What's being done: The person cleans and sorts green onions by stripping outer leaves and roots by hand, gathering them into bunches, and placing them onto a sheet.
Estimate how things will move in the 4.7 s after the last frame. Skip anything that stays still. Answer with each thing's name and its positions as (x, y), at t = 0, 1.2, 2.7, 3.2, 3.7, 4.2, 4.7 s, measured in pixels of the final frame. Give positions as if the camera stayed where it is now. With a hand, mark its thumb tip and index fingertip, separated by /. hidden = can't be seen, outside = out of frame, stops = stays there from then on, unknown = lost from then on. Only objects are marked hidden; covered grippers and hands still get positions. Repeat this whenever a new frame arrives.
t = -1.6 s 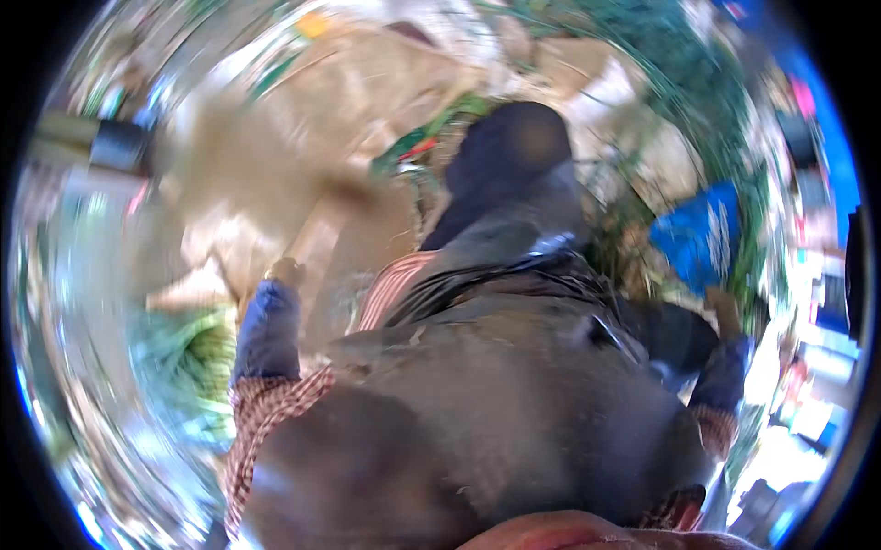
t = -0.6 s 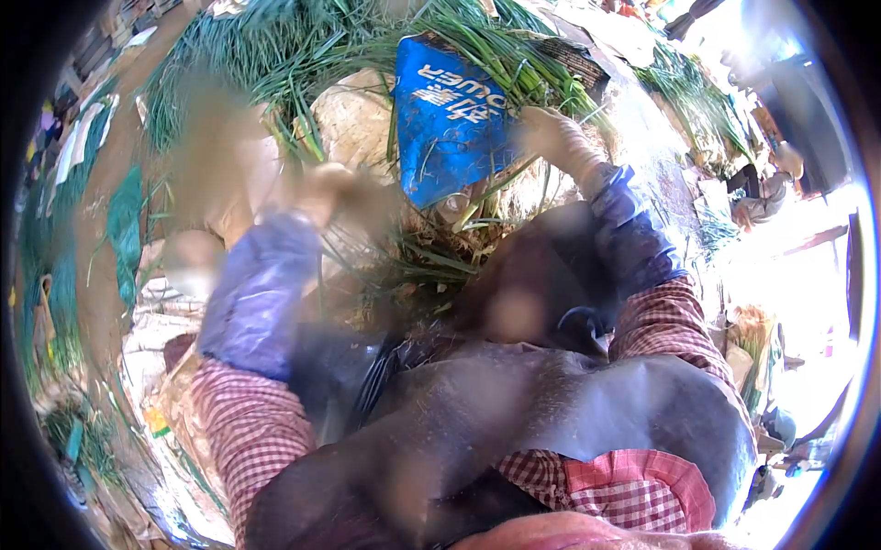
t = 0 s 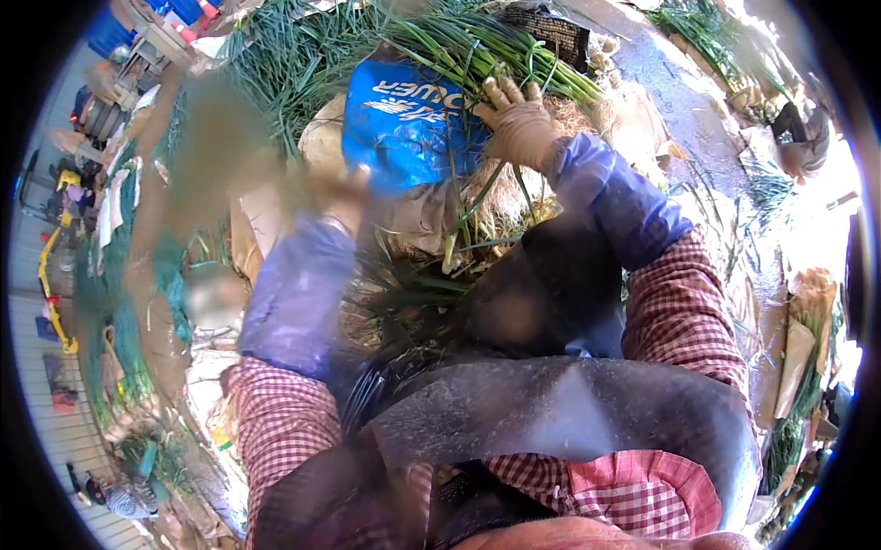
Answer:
blue and black printed sack: (420, 117) (314, 161) (295, 461) (289, 466) (304, 450) (259, 442) (259, 442)
heap of onion leaf scraps: (410, 296) (410, 296) (410, 296) (437, 284) (536, 268) (685, 293) (667, 308)
left hand: (360, 167)/(356, 173) (43, 349)/(34, 353) (304, 428)/(290, 420) (304, 425)/(293, 417) (260, 410)/(254, 402) (186, 359)/(176, 344) (277, 235)/(268, 197)
right hand: (490, 147)/(479, 100) (565, 70)/(562, 43) (400, 219)/(373, 206) (470, 305)/(451, 295) (526, 242)/(518, 217) (572, 230)/(577, 208) (622, 343)/(632, 344)

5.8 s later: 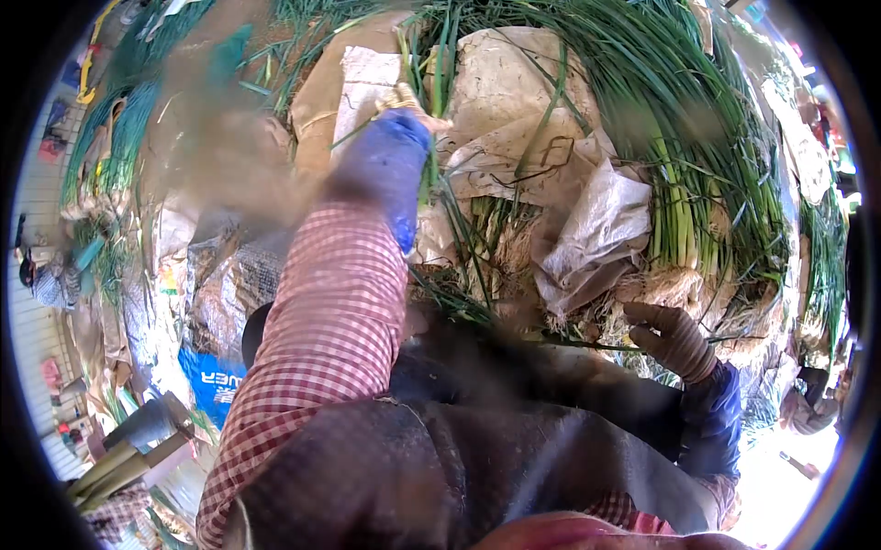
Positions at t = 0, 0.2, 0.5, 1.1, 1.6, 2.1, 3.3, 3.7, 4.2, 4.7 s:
handful of loose green leaves: (429, 82) (418, 102) (393, 93) (394, 48) (637, 449) (606, 449) stops
left hand: (448, 125)/(400, 85) (421, 115)/(385, 96) (410, 81)/(409, 82) (438, 3)/(436, 5) (653, 419)/(687, 385) (592, 238)/(568, 202) (570, 299)/(572, 259) (442, 339)/(439, 291) (441, 385)/(447, 326) (459, 398)/(460, 364)
right hand: (639, 336)/(632, 312) (646, 318)/(638, 293) (657, 337)/(653, 315) (696, 396)/(701, 368) (737, 414)/(759, 387) (736, 297)/(766, 265) (756, 329)/(784, 307) (776, 341)/(785, 329) (752, 295)/(756, 288) (748, 283)/(754, 281)

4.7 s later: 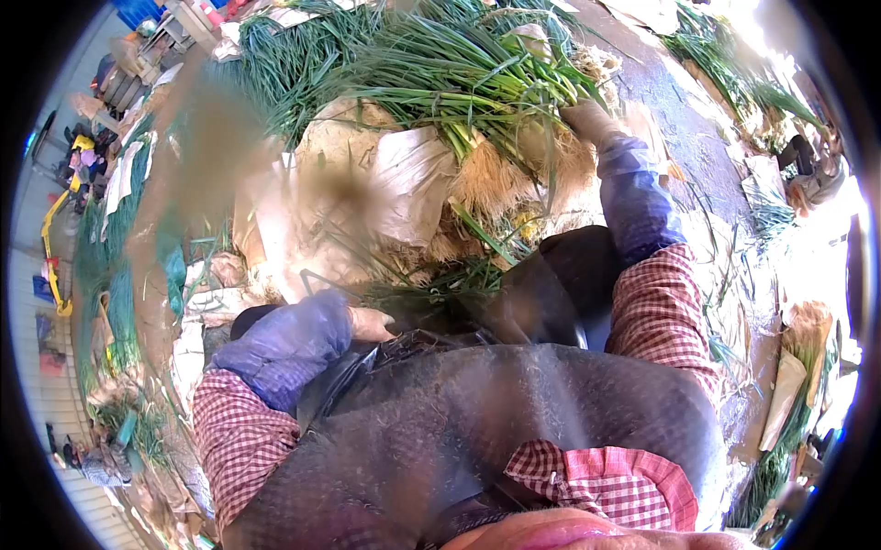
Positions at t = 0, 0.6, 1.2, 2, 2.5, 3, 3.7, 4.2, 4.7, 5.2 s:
bunch of green onions: (557, 78) (571, 78) (462, 192) (444, 232) (405, 213) (387, 216) (438, 206) (455, 210) (396, 204) (367, 184)
outer onion leaf with pale base: hidden hidden hidden hidden hidden hidden hidden hidden (501, 186) (454, 187)
left hand: (396, 342)/(393, 324) (194, 316)/(193, 309) (437, 235)/(455, 232) (465, 299)/(478, 290) (407, 254)/(429, 240) (382, 262)/(415, 238) (436, 282)/(434, 264) (434, 278)/(430, 266) (417, 239)/(426, 240) (403, 247)/(404, 212)
right hand: (557, 109)/(571, 104) (595, 96)/(600, 103) (445, 264)/(437, 252) (441, 220)/(437, 221) (452, 261)/(449, 266) (485, 237)/(468, 202) (461, 156)/(461, 148) (463, 136)/(465, 135) (507, 185)/(512, 163) (520, 126)/(525, 107)

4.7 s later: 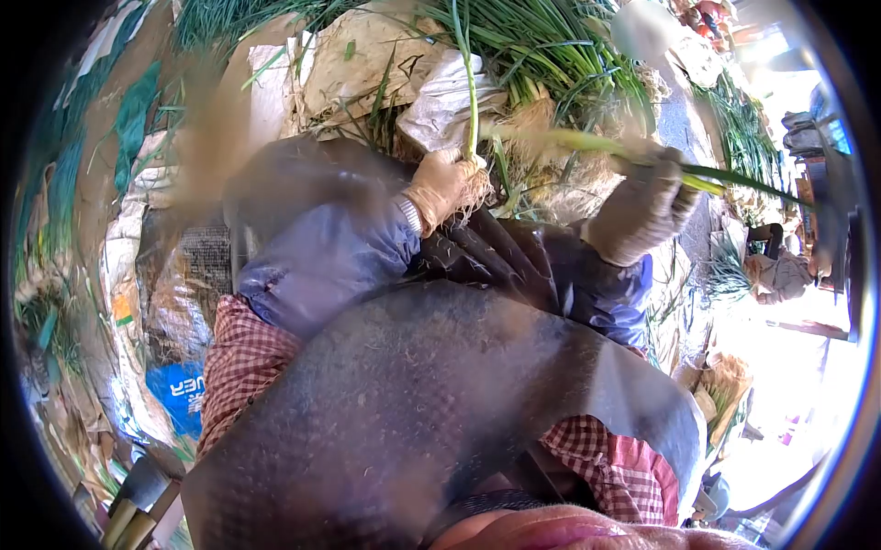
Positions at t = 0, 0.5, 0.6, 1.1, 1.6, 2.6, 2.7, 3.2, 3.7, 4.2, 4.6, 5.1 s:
bunch of green onions: (472, 117) (456, 84) (450, 86) (436, 94) (440, 100) (427, 96) (430, 95) (490, 140) (501, 129) (488, 140) (476, 128) (478, 129)
outer onion leaf with pale base: (647, 158) (532, 127) (510, 195) (510, 195) (510, 195) (510, 195) (510, 195) hidden hidden hidden hidden hidden
left hand: (480, 160)/(486, 165) (467, 162)/(479, 128) (464, 158)/(474, 129) (465, 123)/(487, 130) (474, 133)/(490, 136) (468, 134)/(482, 132) (471, 140)/(486, 137) (495, 183)/(502, 163) (493, 183)/(500, 159) (499, 192)/(500, 172) (482, 169)/(484, 152) (485, 168)/(486, 155)
right hand: (676, 165)/(678, 151) (625, 111)/(630, 98) (619, 107)/(630, 100) (641, 101)/(658, 103) (559, 83)/(578, 80) (597, 130)/(606, 136) (581, 131)/(590, 135) (539, 132)/(528, 146) (532, 134)/(527, 115) (526, 143)/(525, 142) (533, 182)/(531, 178) (491, 186)/(490, 183)

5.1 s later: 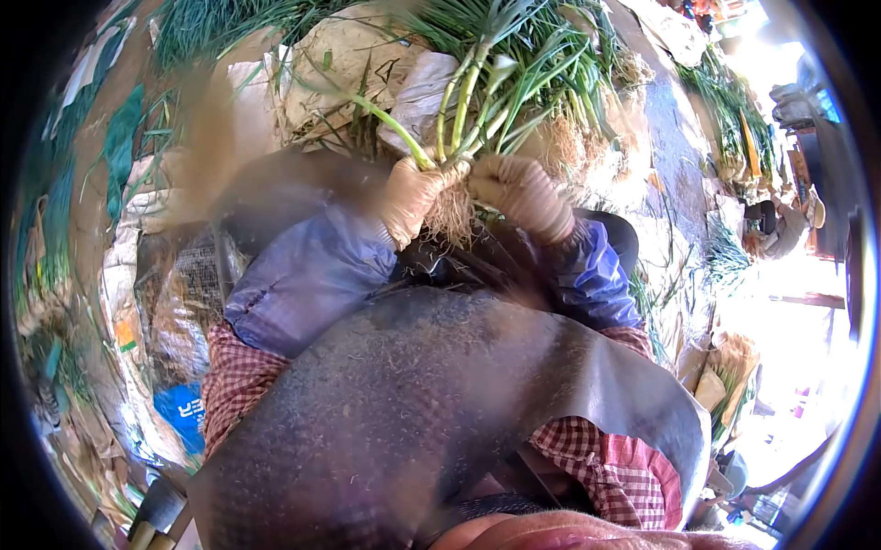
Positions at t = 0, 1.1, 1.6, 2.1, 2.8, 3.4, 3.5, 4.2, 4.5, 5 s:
bunch of green onions: (454, 131) (461, 131) (447, 115) (469, 139) (455, 129) (464, 132) (458, 123) (481, 164) (468, 128) (453, 144)
long dark green onion leaf: hidden (335, 124) (406, 275) (343, 308) (343, 308) (343, 308) (343, 308) hidden hidden hidden
left hand: (465, 170)/(466, 156) (458, 182)/(458, 162) (431, 141)/(446, 143) (467, 176)/(492, 170) (438, 158)/(460, 165) (449, 154)/(466, 169) (442, 151)/(461, 156) (493, 249)/(504, 227) (480, 212)/(492, 191) (469, 205)/(472, 182)
right hand: (473, 188)/(471, 185) (466, 194)/(454, 186) (492, 267)/(468, 259) (478, 140)/(468, 117) (594, 209)/(586, 176) (482, 203)/(473, 200) (494, 213)/(482, 206) (490, 71)/(466, 90) outside (464, 122)/(446, 134)

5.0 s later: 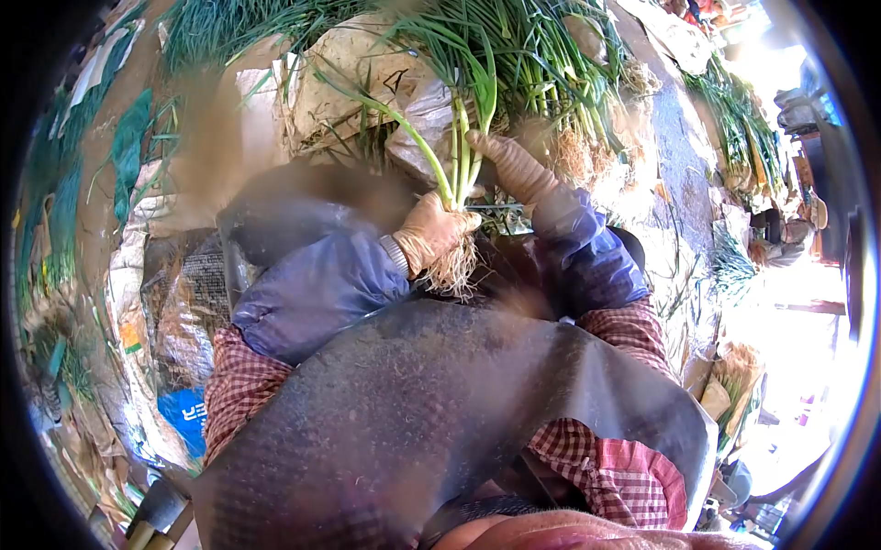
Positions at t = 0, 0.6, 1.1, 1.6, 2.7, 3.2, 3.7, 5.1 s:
bunch of green onions: (461, 158) (474, 148) (482, 152) (463, 142) (393, 136) (386, 137) (386, 149) (387, 148)
green onion with roots: hidden hidden hidden hidden (604, 96) (584, 102) (570, 108) (459, 126)
left hand: (477, 219)/(480, 195) (478, 205)/(487, 195) (483, 235)/(486, 221) (480, 210)/(480, 193) (437, 168)/(442, 148) (423, 172)/(429, 151) (426, 178)/(430, 160) (431, 175)/(423, 165)
right hand: (472, 135)/(454, 148) (498, 88)/(477, 83) (519, 68)/(504, 71) (584, 95)/(562, 78) (647, 104)/(648, 95) (569, 138)/(582, 146) (563, 145)/(572, 146) (455, 188)/(455, 186)

